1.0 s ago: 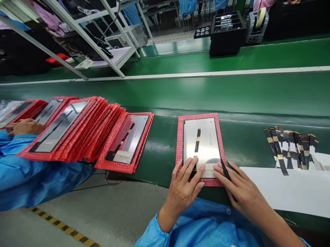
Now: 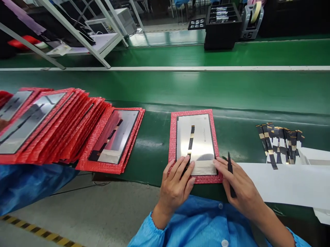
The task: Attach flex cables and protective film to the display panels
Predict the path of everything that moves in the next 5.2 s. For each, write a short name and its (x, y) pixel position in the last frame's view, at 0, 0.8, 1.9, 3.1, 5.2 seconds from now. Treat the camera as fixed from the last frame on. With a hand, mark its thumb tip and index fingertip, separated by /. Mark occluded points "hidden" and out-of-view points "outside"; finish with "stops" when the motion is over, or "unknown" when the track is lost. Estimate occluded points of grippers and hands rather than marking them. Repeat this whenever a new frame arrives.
black tweezers: (231, 174) (231, 176) (229, 165) (231, 165) (251, 183)
left hand: (193, 178)/(195, 163) (191, 177)/(195, 163) (204, 187)/(208, 173) (169, 150)/(169, 146) (174, 135)/(177, 133)
right hand: (224, 179)/(215, 164) (227, 180)/(215, 170) (219, 173)/(216, 154) (220, 178)/(219, 159) (242, 179)/(231, 171)

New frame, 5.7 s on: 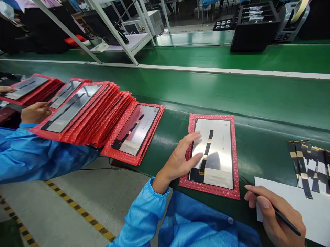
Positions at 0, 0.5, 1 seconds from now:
left hand: (202, 153)/(201, 135) (208, 172)/(215, 150) (205, 165)/(212, 151)

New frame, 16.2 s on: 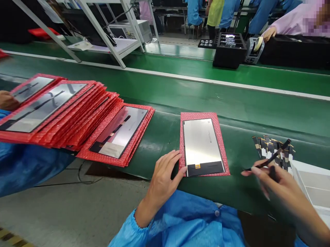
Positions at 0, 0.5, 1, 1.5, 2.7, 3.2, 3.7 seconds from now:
black tweezers: hidden (251, 179) (248, 198) (229, 168) (206, 160) stops
black flex cable: hidden (264, 162) (262, 182) (223, 156) (203, 150) stops
left hand: (185, 170)/(182, 157) (190, 173)/(185, 153) (189, 178)/(187, 159) (190, 181)/(192, 166) (191, 180)/(193, 179) (191, 180)/(193, 178) (192, 180)/(195, 173)

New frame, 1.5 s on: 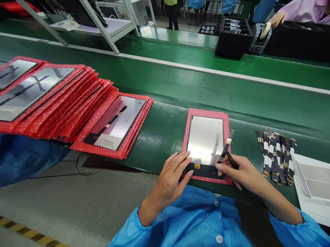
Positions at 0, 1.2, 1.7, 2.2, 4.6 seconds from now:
black tweezers: (232, 161) (208, 153) (207, 153) (206, 154) outside
black flex cable: (226, 149) (205, 143) (205, 143) (204, 143) (212, 142)
left hand: (192, 173)/(194, 159) (193, 173)/(195, 171) (193, 172)/(195, 171) (193, 173)/(197, 166) (245, 178)/(284, 185)
right hand: (218, 166)/(220, 170) (198, 160)/(203, 165) (199, 161)/(203, 164) (198, 161)/(203, 165) outside

